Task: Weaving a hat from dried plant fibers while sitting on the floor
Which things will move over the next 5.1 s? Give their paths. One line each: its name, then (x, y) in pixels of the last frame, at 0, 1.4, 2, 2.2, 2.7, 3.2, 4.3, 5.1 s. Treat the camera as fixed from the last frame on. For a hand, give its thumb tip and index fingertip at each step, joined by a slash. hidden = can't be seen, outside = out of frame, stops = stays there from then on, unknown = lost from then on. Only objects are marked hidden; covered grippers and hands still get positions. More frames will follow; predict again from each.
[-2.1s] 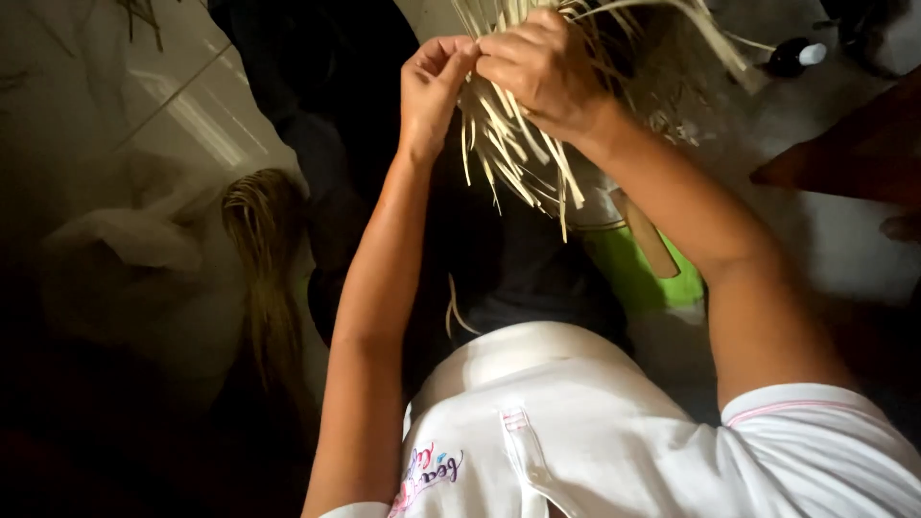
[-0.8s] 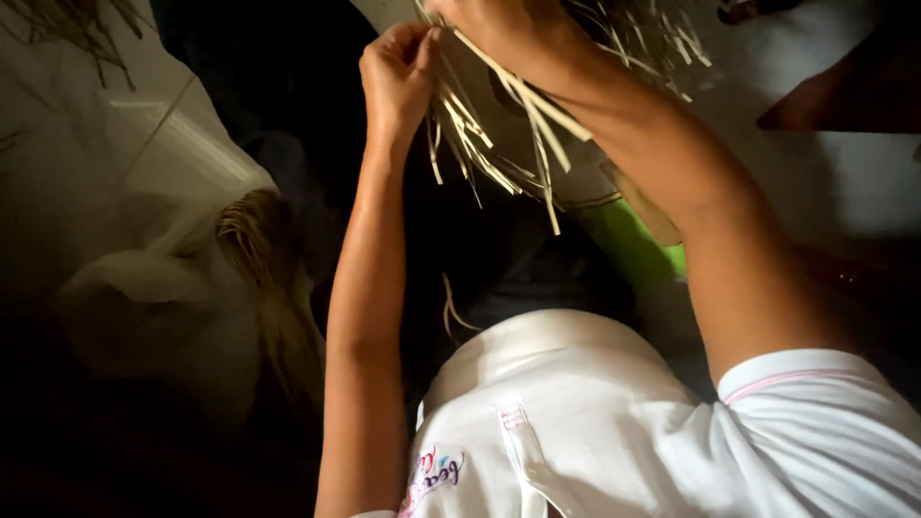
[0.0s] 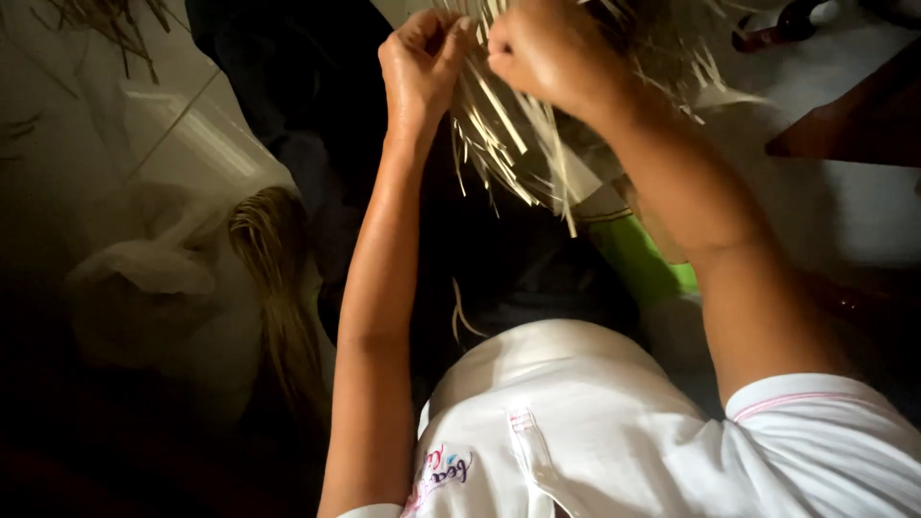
partly woven straw hat: (568, 58) (569, 59) (552, 40) (523, 36) (523, 36) (523, 36) outside (548, 5)
small pale fiber scrap: hidden hidden hidden (500, 87) (284, 194) hidden hidden hidden
left hand: (466, 22)/(461, 32) (473, 40)/(470, 51) (455, 49)/(453, 49) (408, 44)/(389, 33) (303, 219)/(298, 209) (172, 289)/(156, 288) (496, 4)/(475, 16) (480, 11)/(453, 11)
right hand: (503, 55)/(507, 65) (573, 164)/(568, 167) (663, 70)/(663, 78) (567, 30)/(536, 7) (281, 209)/(265, 180) (384, 219)/(371, 208) (501, 58)/(509, 74) outside

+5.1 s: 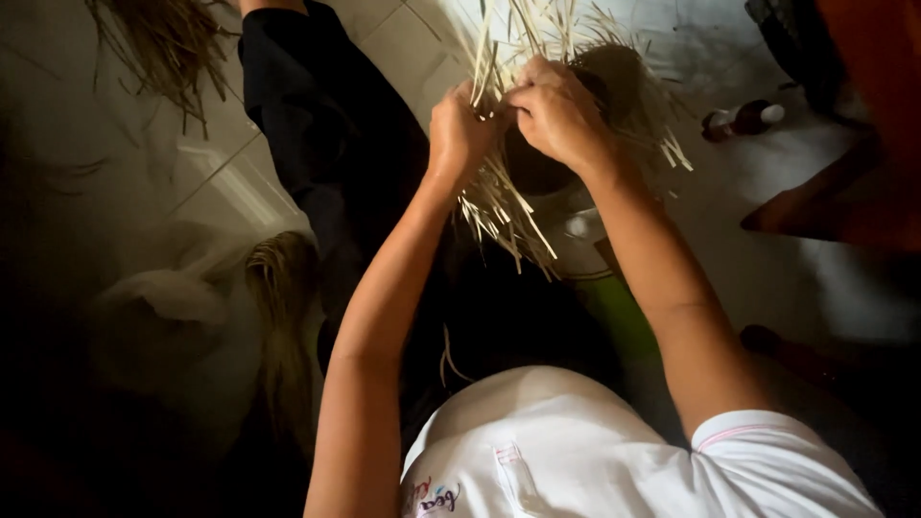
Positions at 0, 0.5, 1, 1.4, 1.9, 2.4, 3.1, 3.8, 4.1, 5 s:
partly woven straw hat: (561, 115) (566, 116) (570, 121) (560, 113) (551, 115) (539, 116) (522, 119) (531, 116) stops
left hand: (507, 114)/(485, 112) (501, 117)/(489, 100) (475, 82)/(465, 103) (450, 138)/(450, 133) (467, 116)/(469, 114) (457, 126)/(465, 126) (458, 122)/(456, 117) (467, 108)/(470, 109) (463, 127)/(470, 115) (473, 124)/(472, 119)
right hand: (522, 102)/(512, 106) (518, 107)/(521, 110) (461, 126)/(462, 144) (432, 173)/(436, 183) (508, 123)/(484, 112) (463, 114)/(468, 111) (466, 104)/(469, 98) (471, 138)/(477, 119) (446, 83)/(455, 85) (451, 85)/(454, 89)

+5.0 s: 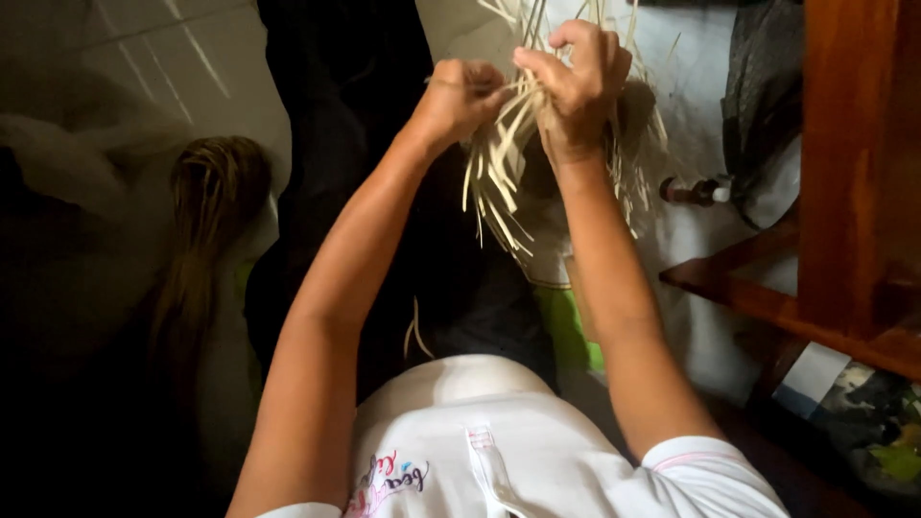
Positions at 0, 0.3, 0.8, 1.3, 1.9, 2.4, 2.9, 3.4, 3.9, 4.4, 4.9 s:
left hand: (501, 99)/(501, 93) (503, 95)/(504, 91) (503, 89)/(502, 92) (505, 97)/(507, 101) (513, 98)/(504, 101) (506, 95)/(505, 103) (507, 102)/(515, 95) (519, 101)/(513, 108) (516, 100)/(516, 97) (510, 111)/(510, 113) (513, 111)/(521, 107)
right hand: (518, 50)/(521, 56) (517, 78)/(543, 66) (520, 104)/(529, 108) (519, 100)/(527, 97) (520, 78)/(529, 89) (520, 83)/(534, 92) (541, 58)/(533, 71) (537, 90)/(542, 114) (533, 93)/(553, 103) (534, 110)/(547, 114) (550, 91)/(550, 89)

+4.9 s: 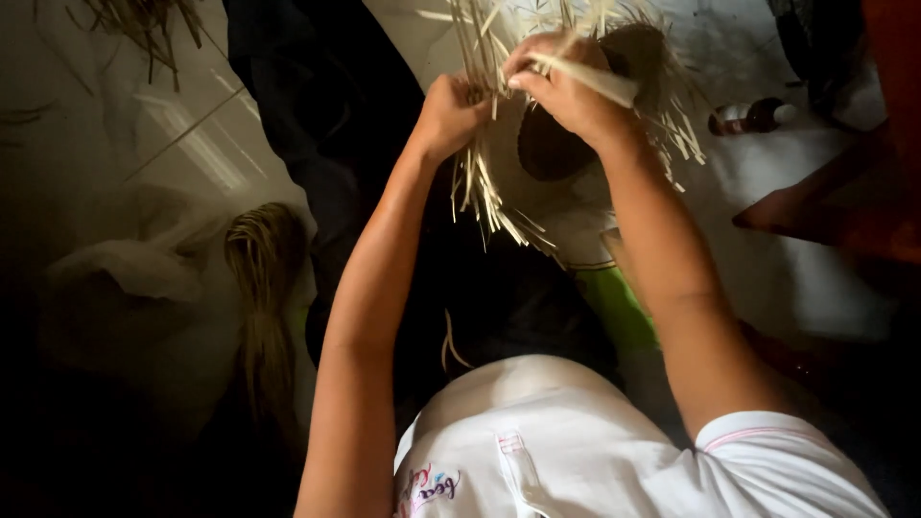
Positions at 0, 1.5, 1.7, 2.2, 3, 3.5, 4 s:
left hand: (491, 107)/(500, 99) (515, 97)/(500, 105) (513, 91)/(511, 100) (515, 97)/(514, 101) (520, 93)/(511, 100) (518, 102)/(513, 100) (515, 101)/(509, 98)
right hand: (514, 76)/(512, 75) (509, 48)/(521, 59) (508, 34)/(536, 50) (537, 86)/(534, 88) (529, 77)/(540, 69) (530, 95)/(535, 80) (519, 81)/(537, 75)

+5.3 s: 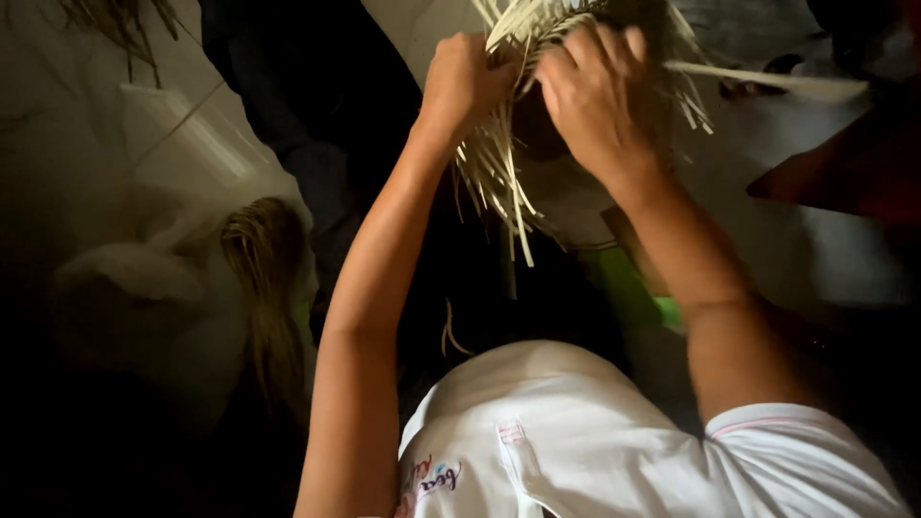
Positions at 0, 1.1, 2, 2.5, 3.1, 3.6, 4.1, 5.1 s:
partly woven straw hat: (568, 65) (551, 54) (555, 53) (554, 73) (547, 49) (538, 39) (503, 69) (500, 94)
left hand: (510, 68)/(497, 70) (340, 49)/(399, 10) (466, 86)/(471, 61) (465, 71)/(462, 51) (452, 70)/(450, 68) (477, 81)/(472, 82) (480, 93)/(477, 83) (454, 69)/(439, 74)
right hand: (544, 54)/(551, 62) (602, 100)/(604, 73) (594, 49)/(631, 8) (595, 74)/(624, 33) (639, 128)/(633, 130) (711, 74)/(731, 77) (499, 46)/(495, 46) (426, 150)/(426, 164)

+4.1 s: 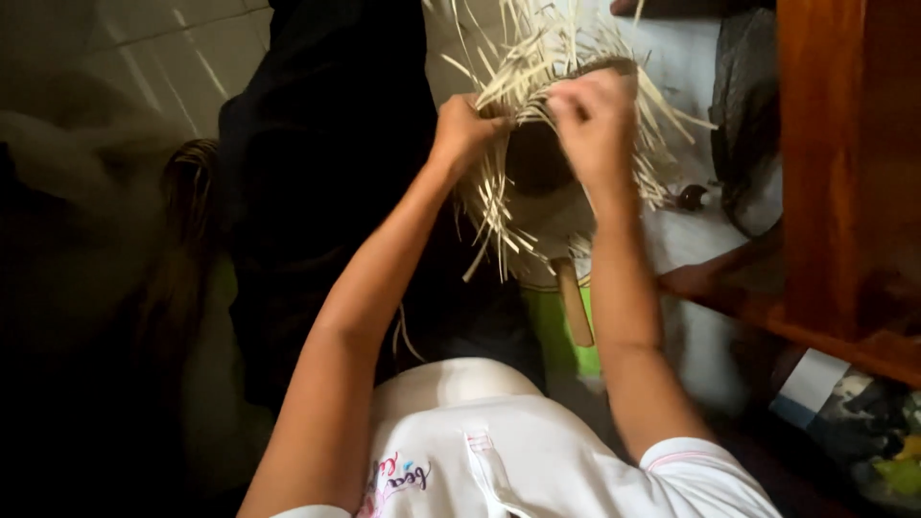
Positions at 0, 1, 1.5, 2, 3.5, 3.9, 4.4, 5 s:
partly woven straw hat: (554, 118) (550, 136) (538, 136) (532, 134) stops
left hand: (505, 129)/(502, 120) (495, 100)/(476, 98) (446, 134)/(447, 133) (459, 134)/(459, 133) (447, 131)/(446, 123) (452, 126)/(458, 128) (451, 129)/(457, 128) (468, 131)/(465, 137)
right hand: (561, 99)/(560, 97) (463, 156)/(455, 168) (472, 162)/(461, 151) (457, 104)/(471, 106) (455, 114)/(454, 107) (451, 123)/(453, 127) (462, 106)/(465, 103) (458, 110)/(464, 118)

